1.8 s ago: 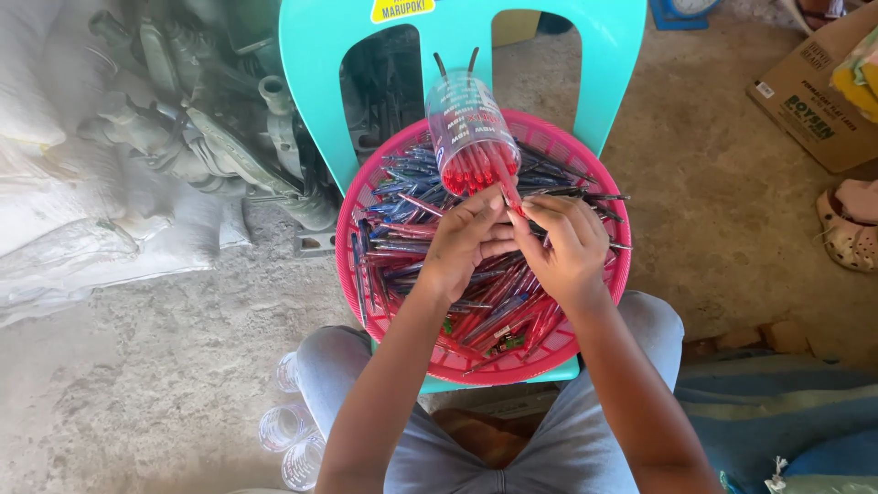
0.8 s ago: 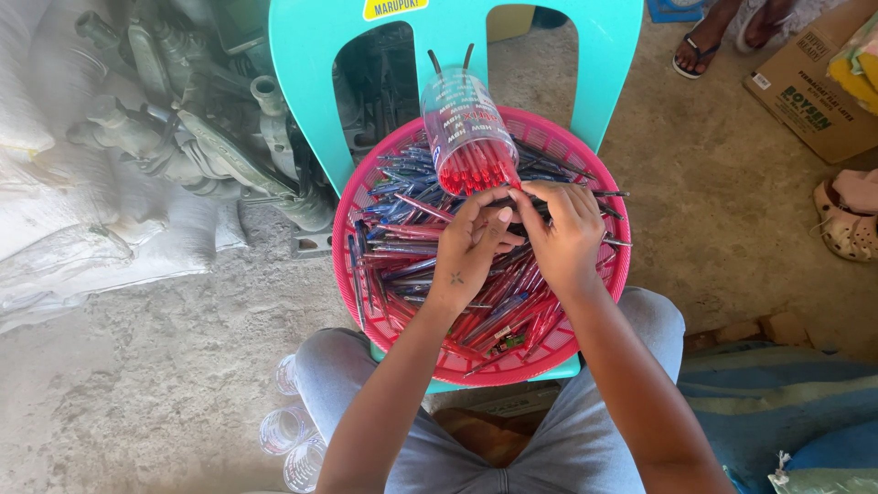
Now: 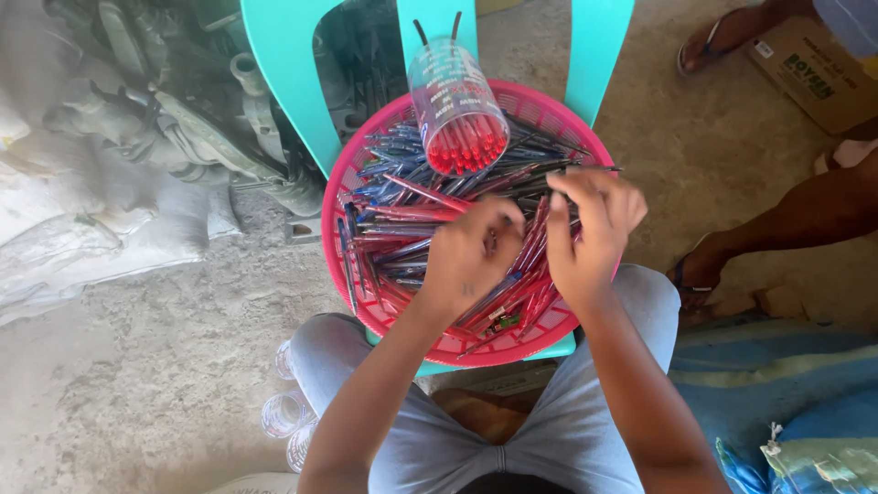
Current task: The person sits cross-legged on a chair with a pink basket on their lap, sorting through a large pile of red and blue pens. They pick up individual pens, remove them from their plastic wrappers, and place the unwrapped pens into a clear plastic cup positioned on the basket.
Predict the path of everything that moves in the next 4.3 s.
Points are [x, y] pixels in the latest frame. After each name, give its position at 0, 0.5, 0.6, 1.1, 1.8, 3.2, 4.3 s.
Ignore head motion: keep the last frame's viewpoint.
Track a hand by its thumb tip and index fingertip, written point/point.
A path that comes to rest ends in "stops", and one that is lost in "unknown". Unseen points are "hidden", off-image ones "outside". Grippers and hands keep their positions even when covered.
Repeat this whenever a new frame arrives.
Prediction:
red pen: hidden [525, 259] [502, 243] [522, 193] [505, 131] hidden hidden
red pen: hidden hidden hidden hidden hidden [516, 245] [477, 158]
left hand: [517, 232]/[513, 217] [519, 283]/[514, 268] [498, 244]/[505, 231] [498, 167]/[527, 158] [497, 179]/[504, 148] [501, 217]/[492, 204] [462, 194]/[476, 179]
right hand: [551, 198]/[550, 179] [561, 272]/[573, 248] [537, 284]/[556, 249] [523, 229]/[534, 221] [515, 164]/[516, 141] [530, 265]/[535, 248] [480, 199]/[485, 165]

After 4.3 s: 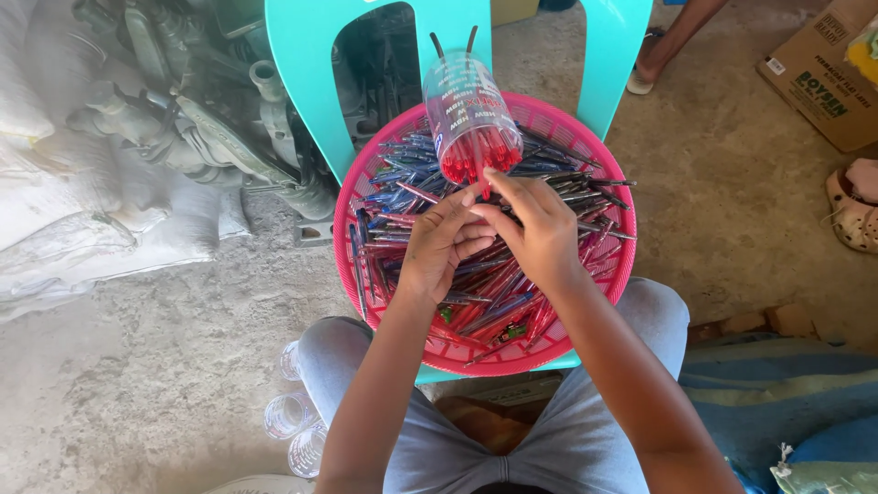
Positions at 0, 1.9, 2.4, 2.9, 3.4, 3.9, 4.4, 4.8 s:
red pen: hidden hidden hidden [464, 285] [483, 173] [467, 161] hidden hidden
left hand: [465, 203]/[479, 188] [490, 492]/[505, 456] [421, 319]/[431, 308] [465, 303]/[462, 283] [499, 228]/[500, 181] [478, 216]/[468, 166] [457, 205]/[463, 167] [457, 220]/[469, 200]
right hand: [483, 207]/[488, 174] [496, 199]/[489, 189] [453, 324]/[459, 312] [479, 297]/[482, 280] [507, 197]/[515, 188] [491, 194]/[490, 172] [490, 206]/[477, 168] [493, 205]/[476, 170]

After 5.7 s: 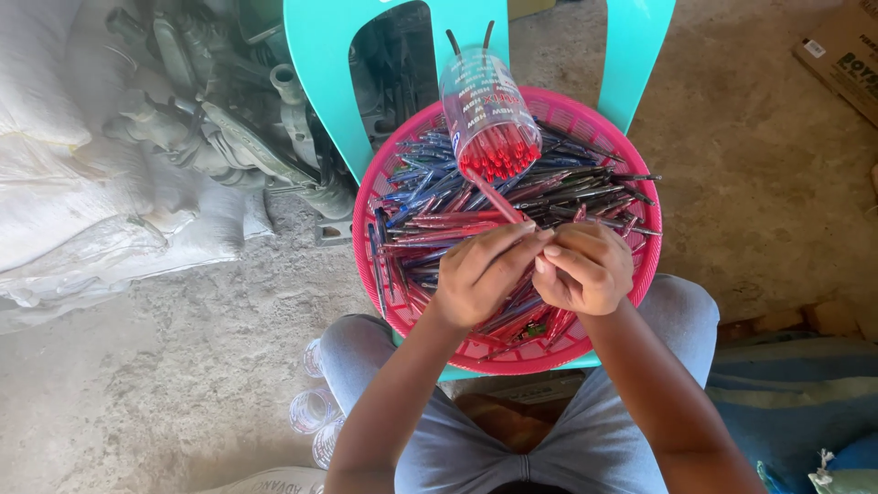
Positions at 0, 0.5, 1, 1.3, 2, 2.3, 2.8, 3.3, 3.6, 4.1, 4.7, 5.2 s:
red pen: [498, 199] [484, 162] [482, 147] hidden hidden hidden hidden hidden hidden hidden hidden hidden
left hand: [529, 258]/[539, 238] [498, 211]/[498, 190] [484, 201]/[479, 157] [451, 220]/[462, 189] [444, 312]/[453, 300] [447, 310]/[454, 300] [461, 297]/[462, 279] [527, 206]/[535, 179] [521, 196]/[521, 163] [516, 189]/[516, 154] [514, 201]/[525, 151] [519, 293]/[512, 290]
right hand: [537, 247]/[555, 243] [507, 214]/[507, 208] [505, 206]/[496, 167] [517, 214]/[504, 186] [462, 326]/[470, 306] [461, 327]/[467, 306] [475, 304]/[470, 282] [531, 208]/[534, 196] [531, 196]/[527, 170] [530, 200]/[523, 168] [543, 202]/[534, 184] [591, 268]/[580, 266]

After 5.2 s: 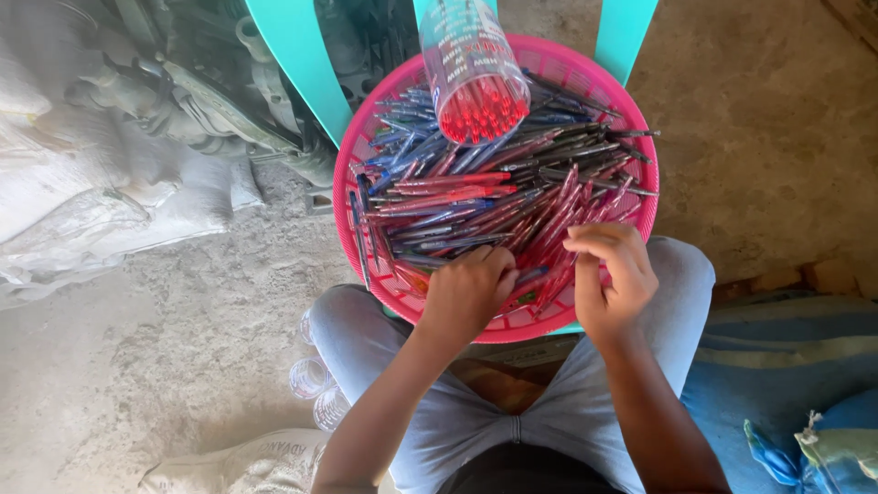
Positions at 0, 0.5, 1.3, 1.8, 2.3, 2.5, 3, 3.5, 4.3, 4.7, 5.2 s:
red pen: hidden hidden hidden hidden hidden hidden hidden hidden [551, 221] [535, 124] [525, 106]
left hand: [512, 270]/[505, 267] [520, 304]/[522, 297] [507, 152]/[508, 129] [489, 145]/[488, 117] [483, 172]/[486, 157] [518, 265]/[518, 254] [548, 275]/[547, 264] [564, 264]/[562, 252] [558, 229]/[545, 214] [521, 139]/[517, 115] [499, 140]/[501, 87]
right hand: [586, 244]/[575, 241] [582, 265]/[576, 256] [513, 160]/[518, 152] [515, 144]/[508, 123] [524, 165]/[513, 148] [574, 216]/[561, 206] [599, 269]/[588, 259] [581, 269]/[576, 251] [578, 196]/[594, 169] [555, 140]/[568, 131] [546, 131]/[553, 118]

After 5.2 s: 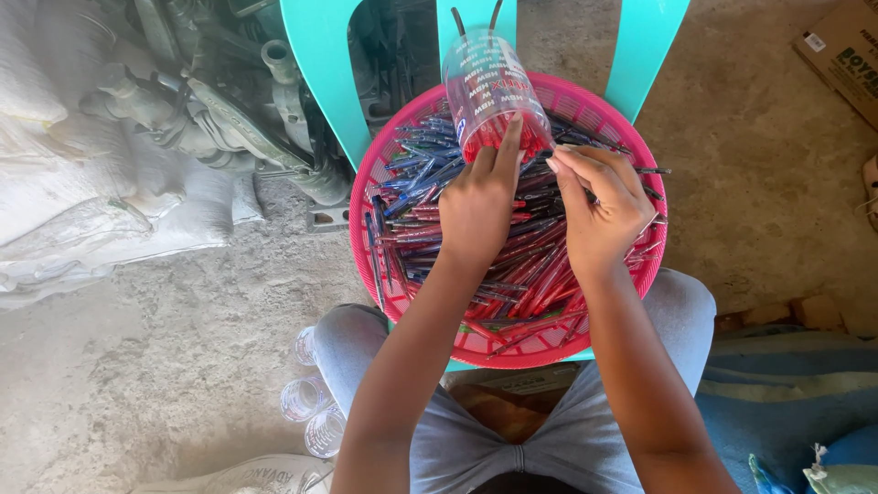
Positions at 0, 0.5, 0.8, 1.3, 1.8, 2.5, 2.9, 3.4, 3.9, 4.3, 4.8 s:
red pen: [539, 134] [536, 137] [541, 136] [504, 148] [504, 163] [567, 186] [545, 154] [539, 139] hidden hidden hidden
left hand: [510, 165]/[515, 116] [508, 158]/[511, 113] [512, 146]/[507, 119] [513, 176]/[502, 156] [509, 209]/[499, 199] [509, 197]/[505, 168] [534, 210]/[534, 161] [536, 214]/[529, 152] [530, 214]/[540, 179] [570, 314]/[566, 297] [537, 246]/[531, 220]
right hand: [558, 159]/[566, 147] [549, 163]/[558, 153] [552, 164]/[562, 153] [537, 171]/[547, 151] [541, 171]/[550, 146] [610, 199]/[653, 187] [570, 190]/[584, 185] [548, 168]/[565, 147] [599, 179]/[607, 163] [610, 279]/[613, 257] [583, 287]/[591, 260]

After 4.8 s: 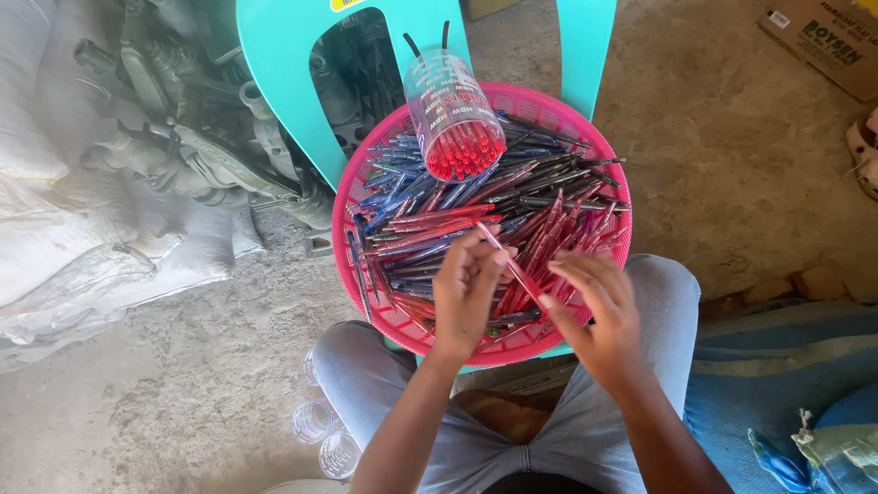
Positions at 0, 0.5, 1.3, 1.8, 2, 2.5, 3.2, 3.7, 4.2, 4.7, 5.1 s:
red pen: [514, 268] [471, 197] [476, 153] hidden hidden hidden hidden hidden hidden hidden hidden
left hand: [505, 256]/[499, 231] [453, 199]/[464, 172] [480, 190]/[471, 158] [481, 198]/[480, 156] [480, 199]/[478, 158] [476, 201]/[477, 157] [476, 200]/[475, 155] [478, 204]/[477, 154] [475, 200]/[475, 156] [474, 202]/[466, 149] [449, 193]/[437, 150]
right hand: [552, 292]/[556, 265] [527, 212]/[545, 202] [495, 178]/[495, 145] [493, 195]/[486, 141] [490, 194]/[479, 145] [489, 194]/[482, 145] [489, 194]/[490, 146] [497, 185]/[484, 140] [493, 174]/[487, 148] [490, 154]/[487, 146] [484, 155]/[483, 142]

